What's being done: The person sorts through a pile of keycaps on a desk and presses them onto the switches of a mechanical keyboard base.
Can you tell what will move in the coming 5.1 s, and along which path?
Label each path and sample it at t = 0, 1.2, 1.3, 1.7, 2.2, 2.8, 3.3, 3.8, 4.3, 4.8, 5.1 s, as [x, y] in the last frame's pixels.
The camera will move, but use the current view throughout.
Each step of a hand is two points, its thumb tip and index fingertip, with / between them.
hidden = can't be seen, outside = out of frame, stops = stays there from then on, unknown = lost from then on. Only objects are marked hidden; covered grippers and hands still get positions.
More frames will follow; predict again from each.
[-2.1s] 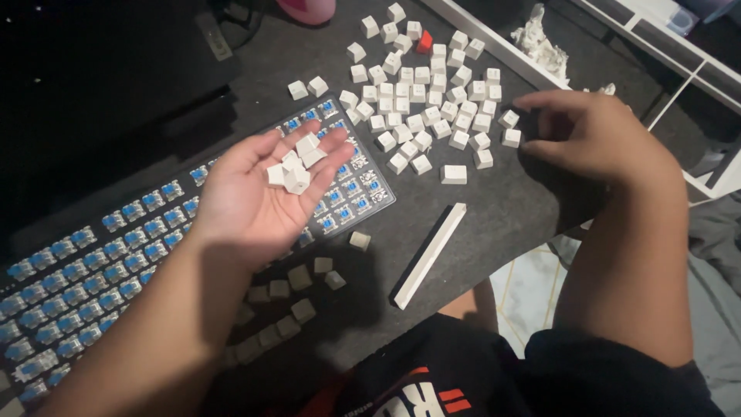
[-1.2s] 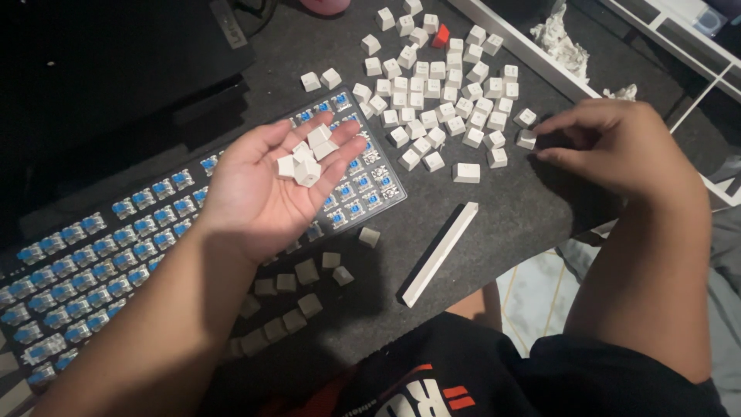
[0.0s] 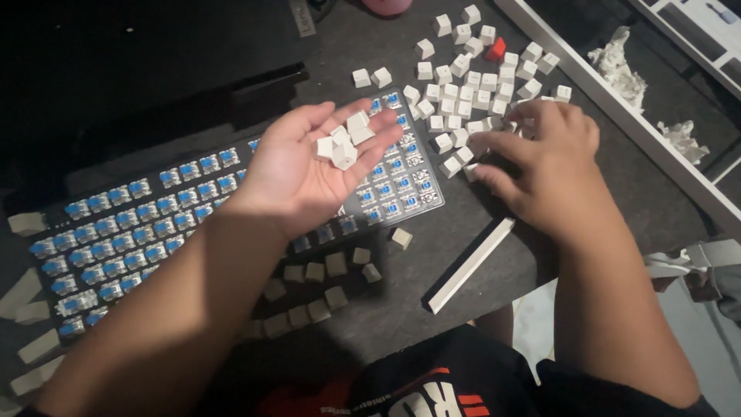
handful of white keycaps: [344, 141] [329, 133] [330, 133] [330, 127] [334, 124] [331, 118] [327, 117] [330, 119] [328, 119] [334, 123] [321, 136]
keyboard base with blue switches: [237, 217] [228, 223] [220, 225] [221, 212] stops
white keycap: [442, 74] [442, 74] [442, 74] [442, 74] [442, 74] [442, 74] [442, 74] [442, 74] [442, 74] [441, 65] [336, 134]
left hand: [327, 106]/[369, 105] [308, 96]/[353, 92] [306, 97]/[351, 92] [307, 92]/[350, 88] [309, 88]/[355, 86] [308, 83]/[353, 80] [303, 81]/[346, 76] [306, 82]/[349, 78] [304, 83]/[348, 79] [312, 85]/[355, 83] [318, 94]/[358, 90]
right hand: [486, 171]/[485, 141] [408, 214]/[430, 153] [399, 222]/[421, 154] [483, 140]/[466, 114] [534, 65]/[507, 64] [556, 30]/[523, 28] [583, 5]/[555, 3] [573, 6]/[552, 4] [540, 21]/[532, 9] [449, 75]/[450, 53] [356, 145]/[349, 111]

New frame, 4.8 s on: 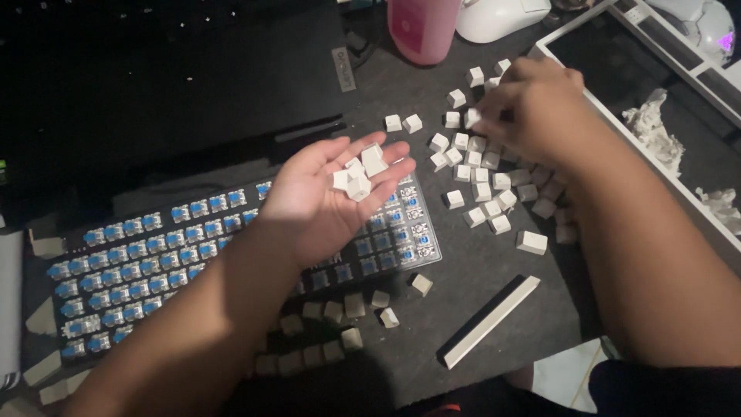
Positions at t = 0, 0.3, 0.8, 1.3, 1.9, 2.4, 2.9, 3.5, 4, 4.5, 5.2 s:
handful of white keycaps: [359, 174] [345, 186] [358, 177] [353, 176] [355, 173] [357, 171] [359, 168] [360, 170] [362, 169] [361, 170] [368, 174]
white keycap: [472, 118] [360, 184] [341, 212] [339, 218] [335, 217] [336, 214] [339, 212] [339, 212] [342, 211] [345, 212] [353, 213]
right hand: [478, 131]/[480, 110] [375, 202]/[371, 171] [601, 38]/[602, 21] [620, 51]/[624, 35] [614, 125]/[593, 129] [593, 127]/[570, 119] [630, 105]/[610, 85] [663, 92]/[638, 71] [633, 92]/[622, 67] [553, 74]/[549, 57] [527, 97]/[533, 74]

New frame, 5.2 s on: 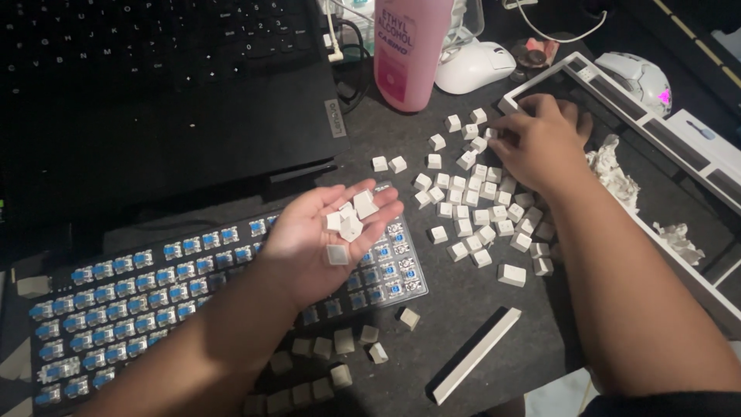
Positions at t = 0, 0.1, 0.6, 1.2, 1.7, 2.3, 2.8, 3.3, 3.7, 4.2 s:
white keycap: [337, 255] [338, 254] [335, 252] [336, 253] [336, 252] [334, 250] [331, 251] [328, 257] [326, 257] [322, 260]
right hand: [491, 148]/[495, 129] [493, 147]/[500, 130] [516, 133]/[521, 118] [514, 145]/[519, 128] [515, 136]/[523, 126] [646, 129]/[652, 114] [590, 181]/[597, 147] [579, 169]/[584, 139] [550, 168]/[540, 153] [582, 174]/[580, 160]

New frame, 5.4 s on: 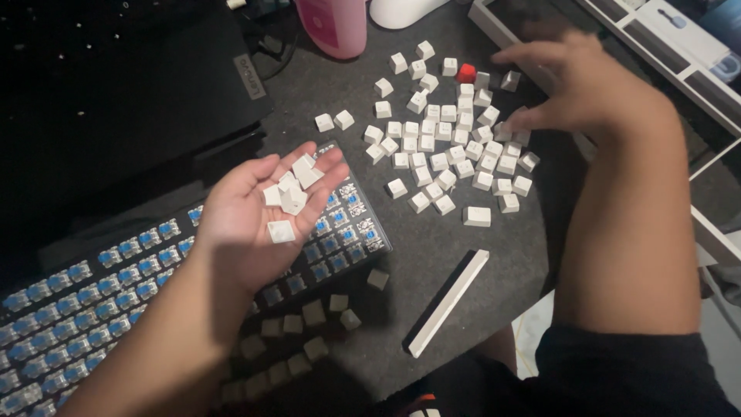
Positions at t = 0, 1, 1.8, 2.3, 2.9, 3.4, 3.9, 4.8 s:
left hand: [272, 160]/[314, 150] [275, 159]/[317, 146] [271, 162]/[316, 148] [274, 160]/[317, 148] [274, 159]/[316, 147] [275, 157]/[315, 146] [274, 157]/[314, 145] [264, 146]/[283, 147]
right hand: [517, 137]/[504, 62] [501, 142]/[487, 74] [501, 138]/[492, 70] [504, 119]/[500, 60] [510, 118]/[503, 53] [492, 89]/[479, 76] [458, 116]/[430, 119] [493, 68]/[482, 53]

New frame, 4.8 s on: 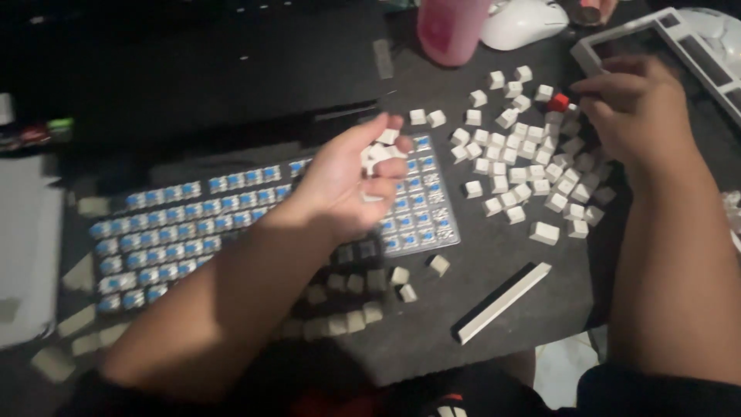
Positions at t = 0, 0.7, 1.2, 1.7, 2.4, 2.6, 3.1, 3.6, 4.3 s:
handful of white keycaps: [381, 155] [150, 147] outside outside outside outside outside outside hidden
white keycap: [370, 197] [177, 210] outside outside hidden hidden hidden hidden hidden
left hand: [382, 118]/[396, 124] [100, 73]/[150, 86] outside outside outside/[3, 253] outside outside outside outside

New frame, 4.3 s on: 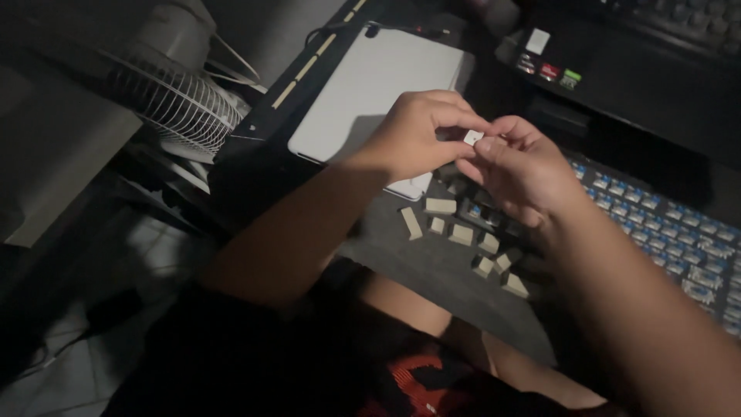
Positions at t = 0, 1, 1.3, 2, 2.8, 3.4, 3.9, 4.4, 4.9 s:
white keycap with dark symbol: [474, 138] [668, 201] [696, 212] outside outside outside [721, 227] [679, 211] [672, 208]
left hand: [470, 149]/[490, 120] [537, 133]/[558, 138] [527, 149]/[544, 151] [556, 167]/[585, 170] [601, 181]/[620, 186] [629, 200]/[652, 202] [656, 216]/[691, 221] [661, 205]/[684, 206] [654, 208]/[663, 209]
right hand: [485, 141]/[485, 132] [664, 215]/[672, 198] [693, 229]/[702, 210] outside outside outside [722, 242]/[729, 222] [682, 221]/[692, 205] [668, 217]/[682, 207]

